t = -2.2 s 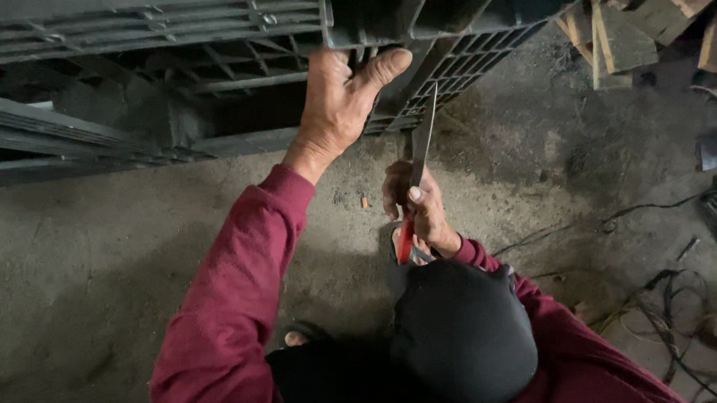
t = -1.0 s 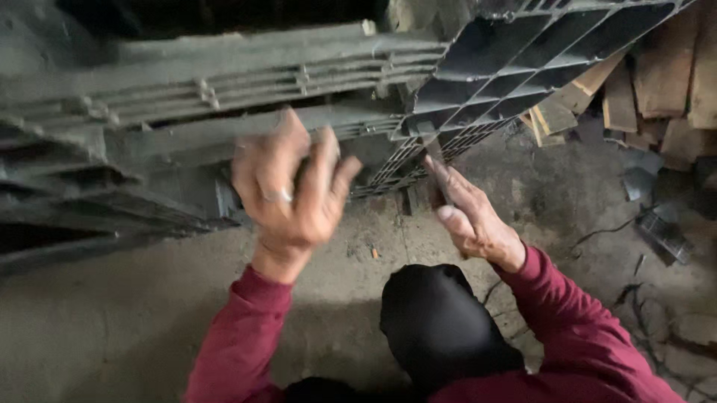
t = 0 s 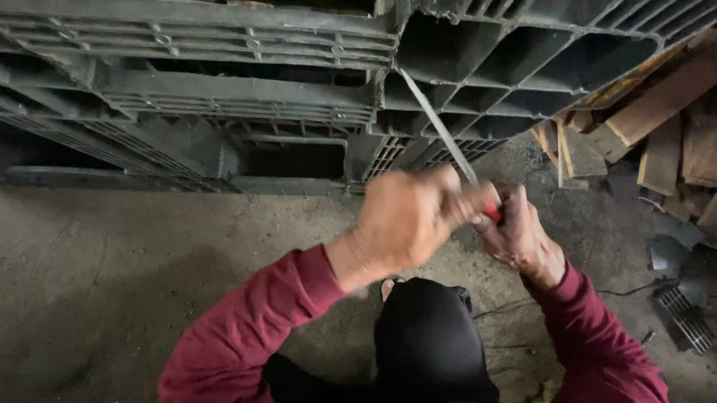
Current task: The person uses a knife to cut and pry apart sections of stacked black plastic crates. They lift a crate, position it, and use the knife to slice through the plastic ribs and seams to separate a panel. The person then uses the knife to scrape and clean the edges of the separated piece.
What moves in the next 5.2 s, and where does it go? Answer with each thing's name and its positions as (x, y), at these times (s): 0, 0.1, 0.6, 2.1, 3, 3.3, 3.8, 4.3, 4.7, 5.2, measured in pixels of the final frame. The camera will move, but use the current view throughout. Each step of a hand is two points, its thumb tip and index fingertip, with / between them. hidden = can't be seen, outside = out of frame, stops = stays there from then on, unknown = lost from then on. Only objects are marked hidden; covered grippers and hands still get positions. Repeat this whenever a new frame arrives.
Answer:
red-handled knife: (457, 154) (447, 167) (510, 141) (441, 135) (452, 140) (427, 108) (453, 182) (438, 157) (430, 206) (423, 163)
left hand: (479, 208)/(451, 202) (496, 239)/(467, 216) (515, 284)/(479, 264) (478, 186)/(499, 170) (471, 186)/(472, 187) (457, 167)/(453, 162) (449, 192)/(451, 179) (454, 210)/(457, 197) (421, 218)/(427, 211) (386, 123)/(371, 97)
right hand: (481, 216)/(496, 186) (480, 211)/(482, 195) (515, 179)/(530, 176) (532, 223)/(523, 178) (483, 233)/(495, 198) (465, 215)/(466, 182) (485, 227)/(470, 201) (474, 248)/(476, 210) (459, 256)/(449, 219) (416, 232)/(413, 223)

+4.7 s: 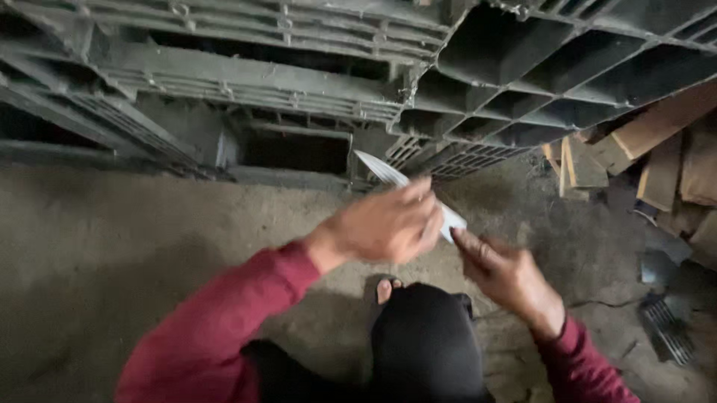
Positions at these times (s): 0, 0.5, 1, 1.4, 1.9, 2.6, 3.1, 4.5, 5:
red-handled knife: (444, 217) (442, 173) (354, 128) (231, 143) (248, 155) (223, 153) (236, 122) (193, 241) hidden
left hand: (437, 231)/(444, 224) (410, 130)/(395, 101) (346, 123)/(346, 80) (191, 154)/(206, 146) (209, 129)/(222, 126) (173, 136)/(194, 131) (172, 145)/(201, 151) (160, 242)/(180, 247) unknown
right hand: (468, 270)/(460, 231) (431, 245)/(427, 235) (335, 199)/(319, 177) (307, 206)/(272, 156) (295, 201)/(250, 168) (279, 228)/(230, 179) (301, 211)/(258, 171) (222, 276)/(169, 241) unknown

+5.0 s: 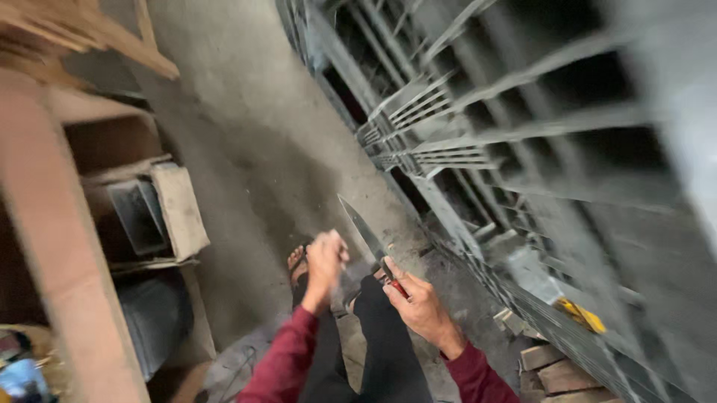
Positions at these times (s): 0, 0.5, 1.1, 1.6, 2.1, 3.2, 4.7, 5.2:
red-handled knife: (374, 246) (492, 388) outside outside outside outside outside outside
black plastic pallet crate: (527, 168) (527, 168) (527, 168) (527, 168) (527, 168) (527, 168) (527, 168) (605, 288)
left hand: (333, 232)/(342, 248) outside outside outside outside outside outside outside
right hand: (386, 290)/(387, 256) outside/(505, 389) outside outside outside outside outside outside

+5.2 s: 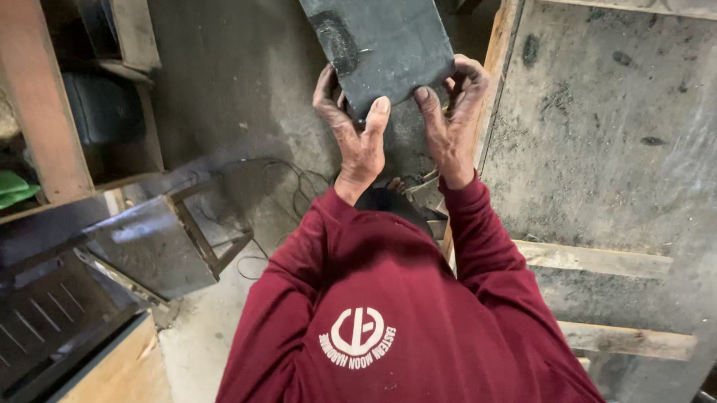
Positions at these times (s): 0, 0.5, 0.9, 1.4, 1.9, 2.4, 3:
red-handled knife: (484, 402) (484, 402) (484, 402) (484, 402) (486, 397) outside (511, 368)
black plastic pallet crate: (381, 45) (379, 55) (397, 58) stops
left hand: (383, 103)/(333, 70) (345, 51)/(331, 41) (504, 182)/(522, 146) (504, 366)/(530, 362) (481, 373)/(492, 368) (511, 331)/(520, 326) (494, 376)/(513, 371)
right hand: (420, 92)/(456, 62) (427, 92)/(458, 62) (479, 147)/(495, 114) (509, 342)/(524, 345) (477, 388)/outside (383, 328)/(387, 336) (483, 374)/(498, 380)

